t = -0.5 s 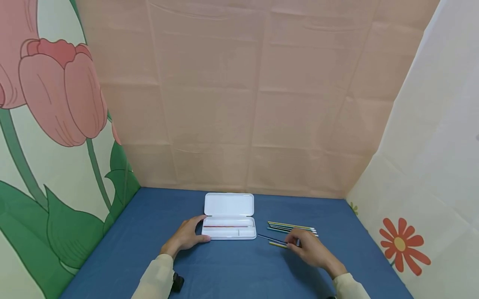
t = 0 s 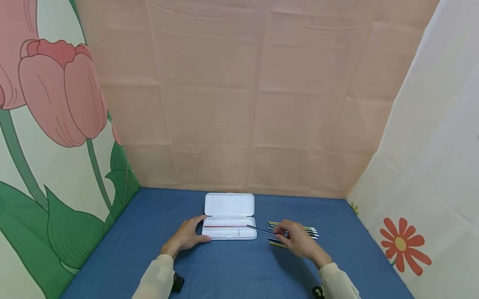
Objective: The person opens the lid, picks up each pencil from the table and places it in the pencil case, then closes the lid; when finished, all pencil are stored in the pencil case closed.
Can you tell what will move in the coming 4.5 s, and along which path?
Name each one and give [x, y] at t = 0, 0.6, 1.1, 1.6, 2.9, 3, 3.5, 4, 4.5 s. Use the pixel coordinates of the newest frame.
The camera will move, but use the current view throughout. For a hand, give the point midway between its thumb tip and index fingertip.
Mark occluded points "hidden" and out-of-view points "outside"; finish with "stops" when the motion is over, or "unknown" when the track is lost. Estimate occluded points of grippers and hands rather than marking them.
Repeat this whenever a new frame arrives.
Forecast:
dark blue pencil: [272, 233] [259, 226] [246, 223] [239, 222] [226, 224] stops
right hand: [271, 236] [258, 228] [247, 225] [240, 224] [228, 224] stops

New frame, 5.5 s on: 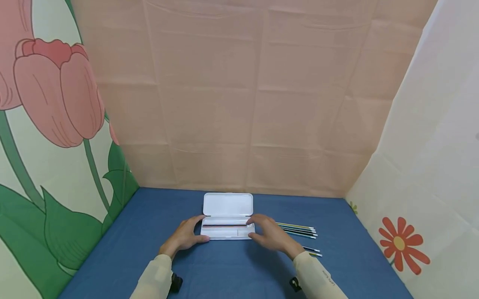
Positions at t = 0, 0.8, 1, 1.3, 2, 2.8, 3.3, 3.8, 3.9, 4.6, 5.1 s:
yellow pencil: [311, 254] [311, 254] [311, 254] [311, 254] [291, 254] [292, 259] [293, 258] [290, 254] [288, 252] [271, 243] [256, 231]
right hand: [244, 230] [274, 243] [280, 246] [287, 250] [292, 254] [295, 258] [295, 256] [291, 251] [290, 250] [274, 238] [259, 229]

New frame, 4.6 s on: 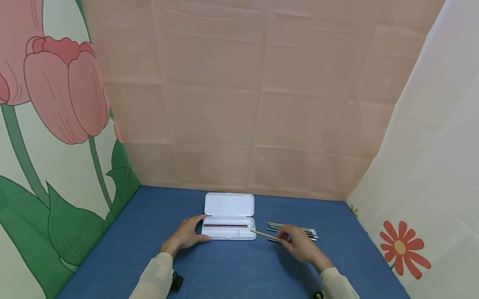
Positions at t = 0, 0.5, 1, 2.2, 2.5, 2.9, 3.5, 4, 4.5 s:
yellow pencil: [276, 239] [261, 229] [250, 223] [232, 221] [229, 221] stops
right hand: [275, 239] [260, 230] [250, 224] [232, 221] [230, 221] [227, 222] stops

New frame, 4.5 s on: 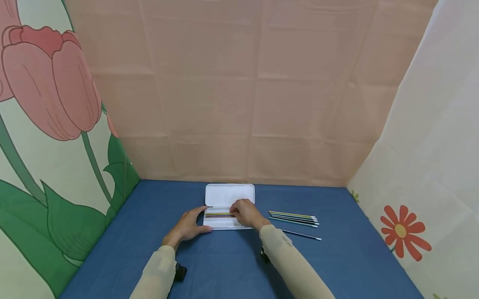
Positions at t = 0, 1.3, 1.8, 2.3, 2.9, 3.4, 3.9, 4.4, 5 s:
right hand: [228, 214] [244, 216] [265, 223] [286, 228] [294, 232] [293, 235] [294, 236] [294, 236] [293, 232]

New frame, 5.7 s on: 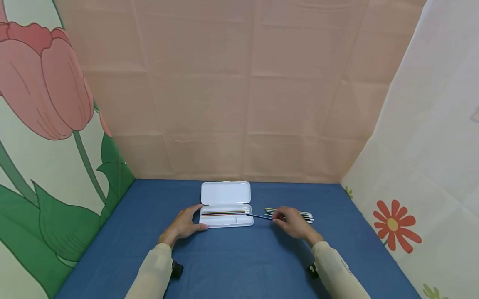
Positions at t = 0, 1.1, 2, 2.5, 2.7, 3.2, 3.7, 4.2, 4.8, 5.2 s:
dark blue pencil: [270, 219] [244, 210] [231, 208] [228, 209] [227, 209] stops
right hand: [270, 220] [245, 211] [232, 208] [229, 209] stops

